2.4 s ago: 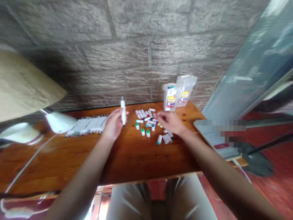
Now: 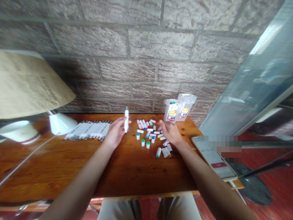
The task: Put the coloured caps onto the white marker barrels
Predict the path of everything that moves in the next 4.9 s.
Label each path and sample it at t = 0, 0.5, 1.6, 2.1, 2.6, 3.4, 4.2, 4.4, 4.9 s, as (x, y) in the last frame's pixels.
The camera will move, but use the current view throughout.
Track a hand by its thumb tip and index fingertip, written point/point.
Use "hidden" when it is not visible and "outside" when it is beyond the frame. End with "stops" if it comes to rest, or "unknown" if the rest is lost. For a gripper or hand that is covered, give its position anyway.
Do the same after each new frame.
white marker barrel: (126, 120) (127, 120) (127, 120) (128, 121) (127, 122) (128, 122) (133, 124) (134, 125) (144, 137)
left hand: (129, 117)/(128, 118) (128, 118)/(128, 119) (129, 119)/(128, 119) (129, 118)/(130, 119) (129, 118)/(129, 119) (129, 118)/(130, 119) (134, 121)/(135, 119) (136, 123)/(137, 120) (146, 138)/(149, 136)
right hand: (160, 121)/(158, 129) (153, 127)/(152, 131) (155, 124)/(155, 126) (152, 127)/(152, 123) (160, 128)/(157, 127) (147, 133)/(145, 130) (153, 128)/(151, 129) (153, 127)/(152, 132) (148, 134)/(147, 138)

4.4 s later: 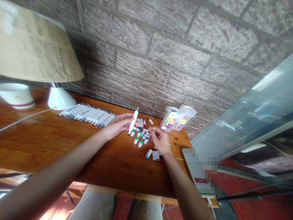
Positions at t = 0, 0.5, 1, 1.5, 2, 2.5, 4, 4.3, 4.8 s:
white marker barrel: (133, 122) (140, 135) (148, 134) (153, 129) (140, 121) (143, 123) (142, 125) (138, 120) (143, 134)
white cap with green end: (141, 144) (141, 144) (141, 144) (141, 144) (141, 144) (141, 144) (141, 144) (141, 143) (155, 126)
left hand: (136, 120)/(136, 117) (142, 137)/(144, 136) (145, 132)/(141, 138) (148, 130)/(157, 117) (143, 123)/(146, 120) (145, 126)/(143, 132) (145, 124)/(143, 131) (140, 116)/(141, 122) (151, 129)/(147, 136)
right hand: (149, 129)/(147, 133) (144, 134)/(142, 137) (152, 125)/(150, 131) (158, 124)/(154, 129) (157, 125)/(150, 129) (157, 124)/(153, 132) (147, 132)/(146, 134) (139, 147)/(139, 141) (159, 125)/(157, 124)

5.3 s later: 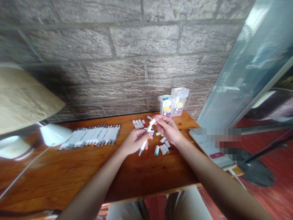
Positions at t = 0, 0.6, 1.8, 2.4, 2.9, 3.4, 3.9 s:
white marker barrel: (145, 141) (145, 140) (152, 134) (165, 130) (165, 130) (151, 131) (145, 125)
white cap with green end: (152, 122) (152, 123) (156, 116) hidden hidden (169, 120) (168, 121)
left hand: (154, 134)/(151, 139) (153, 134)/(148, 141) (155, 132)/(155, 138) (152, 128)/(151, 135) (153, 129)/(152, 136) (155, 133)/(154, 135) (148, 127)/(147, 126)
right hand: (156, 118)/(153, 120) (149, 129)/(148, 132) (152, 124)/(150, 118) (171, 105)/(169, 121) (170, 105)/(167, 121) (153, 124)/(148, 121) (169, 121)/(165, 120)

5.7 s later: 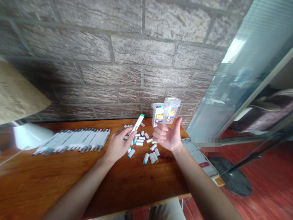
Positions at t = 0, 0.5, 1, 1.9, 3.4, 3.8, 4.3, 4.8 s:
white marker barrel: (135, 129) (134, 131) (138, 135) (147, 147) (157, 139) (158, 139) (158, 142) (158, 138)
white cap with green end: (141, 117) (141, 119) (147, 126) (139, 129) (165, 125) (167, 126) stops
left hand: (134, 134)/(135, 132) (135, 134)/(134, 132) (139, 138)/(140, 138) (134, 137)/(134, 120) (133, 136)/(139, 130) (133, 136)/(139, 131) (135, 135)/(140, 132) (133, 135)/(140, 134)
right hand: (179, 118)/(165, 133) (197, 131)/(173, 144) (145, 130)/(142, 126) (142, 135)/(138, 140) (169, 118)/(164, 136) (168, 119)/(166, 135) (166, 122)/(164, 138) (168, 120)/(164, 136)

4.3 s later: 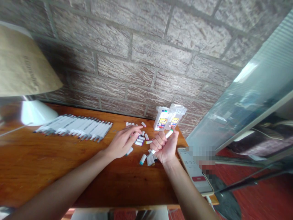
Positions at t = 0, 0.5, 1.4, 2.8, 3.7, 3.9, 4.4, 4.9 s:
white marker barrel: (159, 144) (159, 140) (129, 122) (122, 117) (128, 120) (130, 121) (125, 129) (127, 131)
white cap with green end: (169, 133) (169, 132) (130, 109) (116, 105) (123, 109) (124, 111) (116, 126) (119, 129)
white cap with green end: hidden hidden (128, 145) (131, 128) (134, 130) hidden hidden hidden
left hand: (137, 133)/(142, 131) (136, 132)/(142, 132) (131, 121)/(132, 123) (128, 118)/(125, 117) (133, 124)/(132, 124) (135, 126)/(134, 124) (120, 113)/(121, 117) (129, 120)/(127, 127)
right hand: (170, 126)/(165, 142) (172, 125)/(165, 140) (136, 129)/(134, 134) (130, 131)/(131, 128) (131, 130)/(130, 126) (131, 130)/(130, 128) (129, 132)/(127, 133) (131, 132)/(129, 132)

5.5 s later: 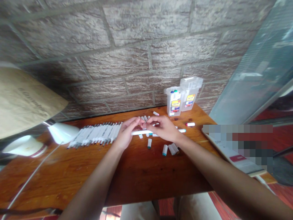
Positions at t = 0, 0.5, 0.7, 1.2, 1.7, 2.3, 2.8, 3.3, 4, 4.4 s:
left hand: (141, 120)/(143, 124) (141, 119)/(144, 124) (141, 119)/(144, 125) (140, 119)/(144, 126) (140, 119)/(143, 125) (141, 119)/(144, 127) (143, 120)/(145, 128) (141, 119)/(145, 129) (139, 119)/(143, 128) (136, 116)/(141, 124)
right hand: (143, 127)/(144, 129) (142, 132)/(144, 133) (142, 134)/(143, 134) (141, 133)/(144, 134) (141, 130)/(147, 135) (141, 131)/(145, 134) (144, 137)/(143, 134) (142, 138)/(143, 135) (141, 138)/(144, 135) (141, 136)/(143, 134)

